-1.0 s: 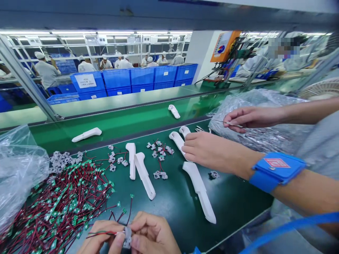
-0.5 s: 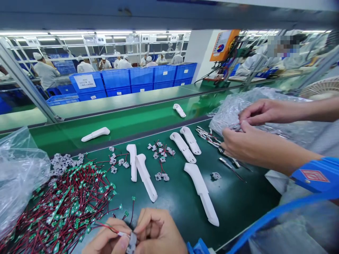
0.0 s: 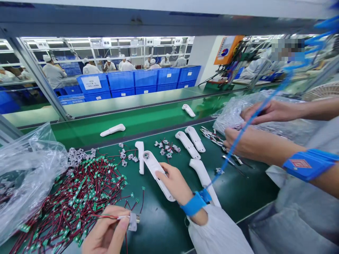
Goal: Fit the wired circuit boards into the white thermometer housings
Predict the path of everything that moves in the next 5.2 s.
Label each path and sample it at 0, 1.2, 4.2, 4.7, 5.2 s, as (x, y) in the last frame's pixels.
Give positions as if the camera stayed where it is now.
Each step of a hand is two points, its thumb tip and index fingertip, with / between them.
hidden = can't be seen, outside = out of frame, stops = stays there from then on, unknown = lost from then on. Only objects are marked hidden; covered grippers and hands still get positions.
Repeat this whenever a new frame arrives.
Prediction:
white thermometer housing: (158, 175) (142, 230) (202, 169) (191, 162) (180, 156)
white thermometer housing: (113, 130) (113, 130) (174, 117) (176, 120) (169, 115)
right hand: (156, 173)/(151, 170) (145, 235)/(134, 218) (199, 179)/(203, 175) unknown

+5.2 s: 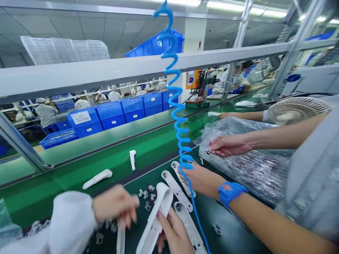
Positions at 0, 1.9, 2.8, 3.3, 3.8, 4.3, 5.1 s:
white thermometer housing: (155, 219) outside stops
right hand: (157, 208)/(151, 206) outside outside unknown

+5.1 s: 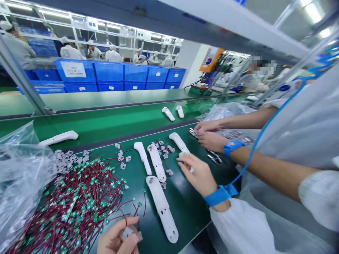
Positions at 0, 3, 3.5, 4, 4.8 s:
wired circuit board with grey holder: hidden (145, 203) (145, 207) (148, 211) (168, 220)
thin silver metal tool: (190, 168) hidden hidden (177, 225) hidden

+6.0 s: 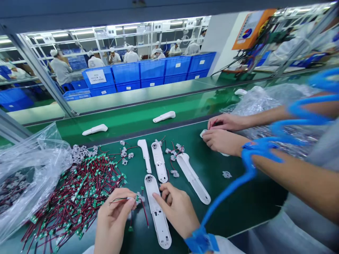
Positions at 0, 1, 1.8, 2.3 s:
white thermometer housing: (157, 211) (162, 212) (163, 217) (160, 209)
wired circuit board with grey holder: (139, 200) (143, 198) (150, 184) (146, 179)
left hand: (133, 199)/(137, 202) (138, 200)/(138, 198) (149, 183)/(151, 183) (144, 179)/(142, 169)
right hand: (156, 191)/(160, 194) (153, 195)/(154, 196) (154, 202)/(150, 200) (153, 199)/(154, 205)

